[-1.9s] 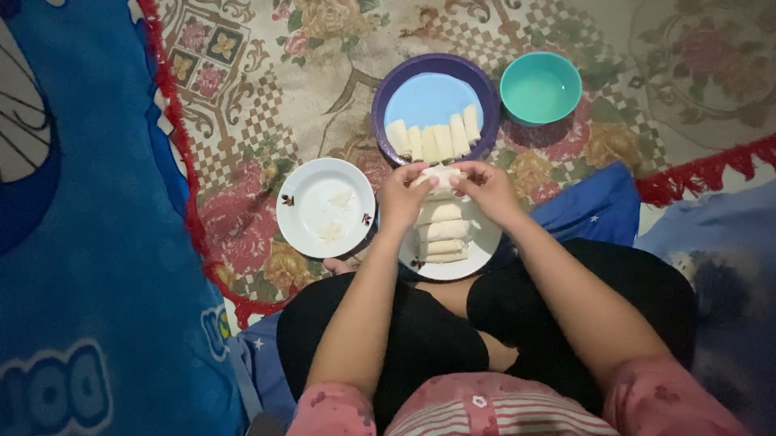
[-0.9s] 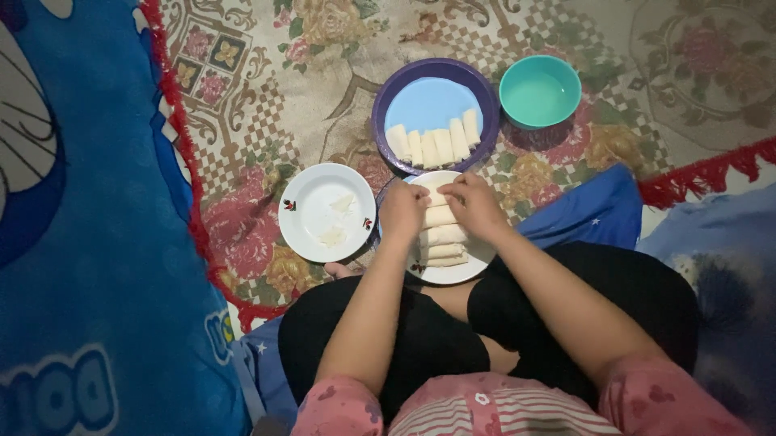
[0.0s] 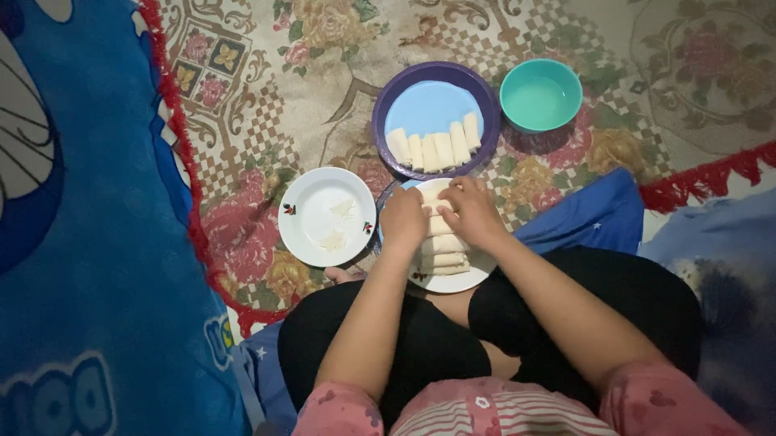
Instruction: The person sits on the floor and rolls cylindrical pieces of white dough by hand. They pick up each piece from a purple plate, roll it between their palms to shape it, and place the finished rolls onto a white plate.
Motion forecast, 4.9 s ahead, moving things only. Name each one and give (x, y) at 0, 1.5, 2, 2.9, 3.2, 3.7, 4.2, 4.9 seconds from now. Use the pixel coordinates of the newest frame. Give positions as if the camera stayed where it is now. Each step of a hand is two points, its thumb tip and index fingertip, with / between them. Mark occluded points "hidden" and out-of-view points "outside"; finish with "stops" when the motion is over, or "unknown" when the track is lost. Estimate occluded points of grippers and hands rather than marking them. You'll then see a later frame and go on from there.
white dough roll: (398, 145) (400, 137) (399, 132) (439, 222) (439, 217) (441, 217) (462, 217) (486, 222)
left hand: (428, 209)/(417, 202) (410, 150)/(400, 148) (402, 148)/(401, 146) (447, 222)/(445, 206) (434, 211)/(421, 193) (428, 204)/(407, 179) (455, 218)/(446, 196) (485, 238)/(482, 213)
right hand: (442, 210)/(441, 199) (409, 129)/(402, 123) (405, 130)/(402, 126) (458, 219)/(457, 182) (461, 216)/(449, 201) (449, 227)/(444, 208) (473, 213)/(467, 203) (489, 209)/(483, 198)

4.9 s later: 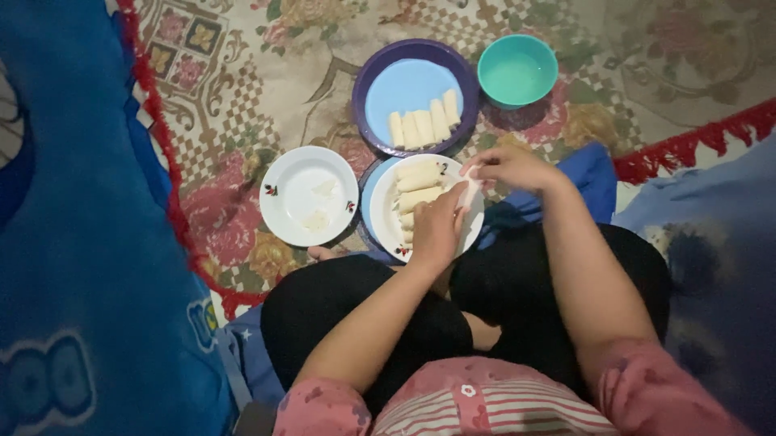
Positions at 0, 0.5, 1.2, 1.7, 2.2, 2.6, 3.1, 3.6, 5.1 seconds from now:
white dough roll: (467, 190) (459, 185) (450, 180) stops
white dough roll: (396, 130) (396, 130) (396, 130) (396, 130) (396, 130) (398, 126) (398, 127) (403, 105) (456, 212)
left hand: (466, 205)/(463, 181) (460, 206)/(454, 199) (460, 207)/(454, 197) (461, 205)/(455, 196) (401, 145)/(397, 142) (401, 141)/(390, 140) (400, 139)/(392, 137) (410, 115)/(392, 107) (455, 238)/(455, 228)
right hand: (469, 177)/(464, 168) (457, 166)/(453, 163) (445, 173)/(444, 161) (442, 174)/(442, 163) (440, 137)/(440, 130) (393, 119)/(395, 110) (396, 129)/(395, 120) (398, 93)/(400, 81) (454, 207)/(450, 196)

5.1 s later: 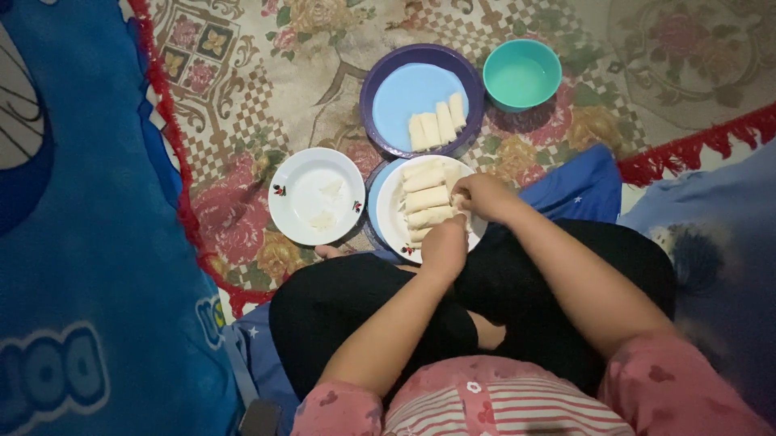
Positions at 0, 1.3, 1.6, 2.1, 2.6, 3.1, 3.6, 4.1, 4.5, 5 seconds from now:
white dough roll: (417, 132) (417, 132) (417, 132) (417, 131) (418, 134) (411, 124) (429, 173) (429, 195) (426, 199) (433, 202)
left hand: (461, 235)/(461, 226) (469, 227)/(464, 221) (427, 161)/(423, 157) (420, 141)/(408, 145) (417, 144)/(408, 144) (419, 136)/(404, 129) (419, 181)/(415, 172) (417, 205)/(417, 197) (413, 196)/(416, 184) (422, 209)/(422, 197)
right hand: (461, 206)/(456, 195) (457, 197)/(455, 186) (447, 135)/(446, 131) (421, 127)/(417, 124) (419, 129)/(415, 122) (411, 117)/(415, 108) (439, 175)/(447, 158) (443, 199)/(438, 187) (441, 216)/(446, 207) (446, 213)/(440, 197)

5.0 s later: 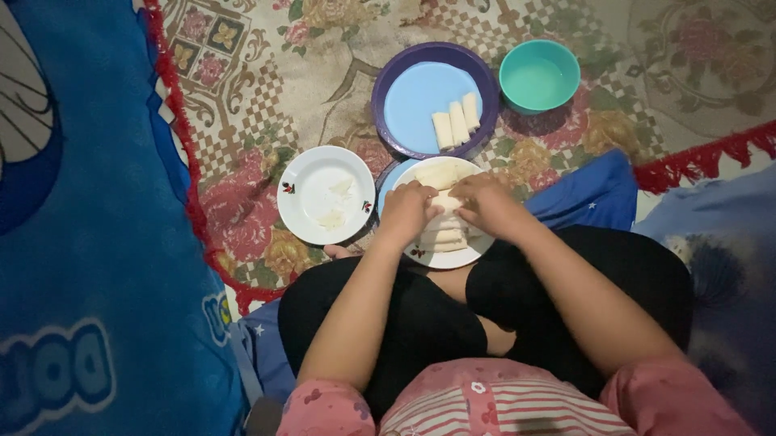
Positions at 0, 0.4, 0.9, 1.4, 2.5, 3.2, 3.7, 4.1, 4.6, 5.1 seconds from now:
white dough roll: (446, 201) (436, 188) (435, 187) (448, 192) (396, 203) (403, 208) (406, 207) (406, 211) hidden hidden
left hand: (435, 208)/(436, 196) (440, 204)/(421, 183) (446, 187)/(415, 179) (443, 186)/(427, 177) (404, 218)/(382, 199) (412, 225)/(402, 219) (402, 226)/(400, 219) (405, 225)/(401, 219) (406, 227)/(404, 229) (414, 173)/(411, 173)
right hand: (459, 213)/(454, 197) (451, 193)/(444, 169) (445, 211)/(440, 180) (461, 198)/(449, 181) (399, 202)/(387, 196) (407, 206)/(403, 205) (408, 195)/(407, 193) (403, 195)/(406, 189) (400, 202)/(406, 200) (455, 144)/(454, 142)

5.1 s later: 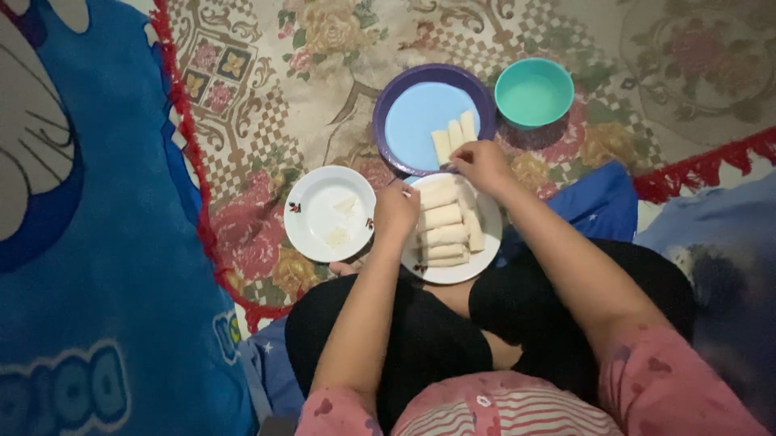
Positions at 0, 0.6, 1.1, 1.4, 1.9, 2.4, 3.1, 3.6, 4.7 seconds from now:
white dough roll: (441, 147) (441, 142) (435, 147) (431, 139) (436, 189) (442, 225) (447, 247) (446, 243) (445, 227)
left hand: (414, 190)/(411, 191) (440, 141)/(428, 128) (441, 145)/(421, 139) (432, 133)/(415, 130) (432, 183)/(417, 181) (431, 230)/(426, 214) (431, 256)/(431, 248) (434, 248)/(433, 244) (435, 230)/(433, 220)
right hand: (454, 161)/(452, 159) (450, 160)/(447, 158) (448, 161)/(444, 158) (448, 148)/(445, 136) (445, 195)/(443, 181) (460, 234)/(457, 222) (464, 256)/(459, 241) (456, 250)/(455, 241) (459, 229)/(457, 221)

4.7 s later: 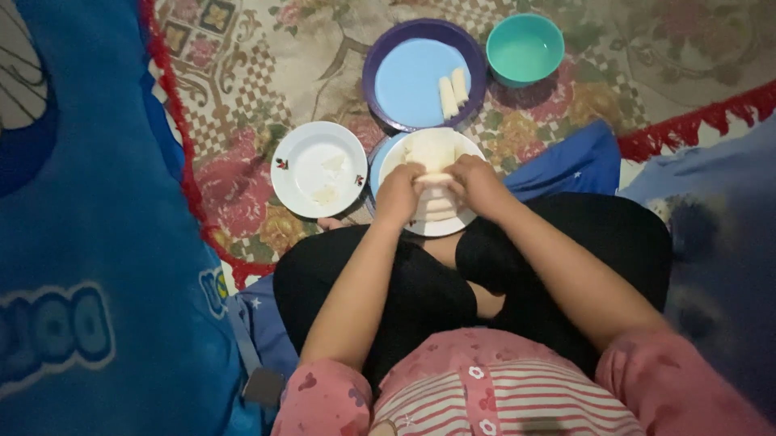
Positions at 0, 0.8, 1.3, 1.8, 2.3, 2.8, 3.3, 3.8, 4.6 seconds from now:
white dough roll: (434, 178) (428, 170) (424, 171) (427, 163) (427, 154) (426, 150) (427, 139) (392, 149) (393, 175)
left hand: (424, 181)/(422, 172) (434, 179)/(418, 167) (419, 174)/(412, 175) (427, 173)/(420, 159) (421, 155)/(413, 148) (415, 138)/(404, 155) (435, 142)/(430, 139) (403, 145)/(398, 151) (398, 180)/(380, 169)
right hand: (448, 182)/(446, 175) (443, 180)/(439, 166) (435, 172)/(432, 164) (434, 175)/(432, 158) (436, 159)/(434, 149) (436, 156)/(435, 148) (433, 155)/(433, 138) (433, 161)/(424, 141) (444, 155)/(439, 137)

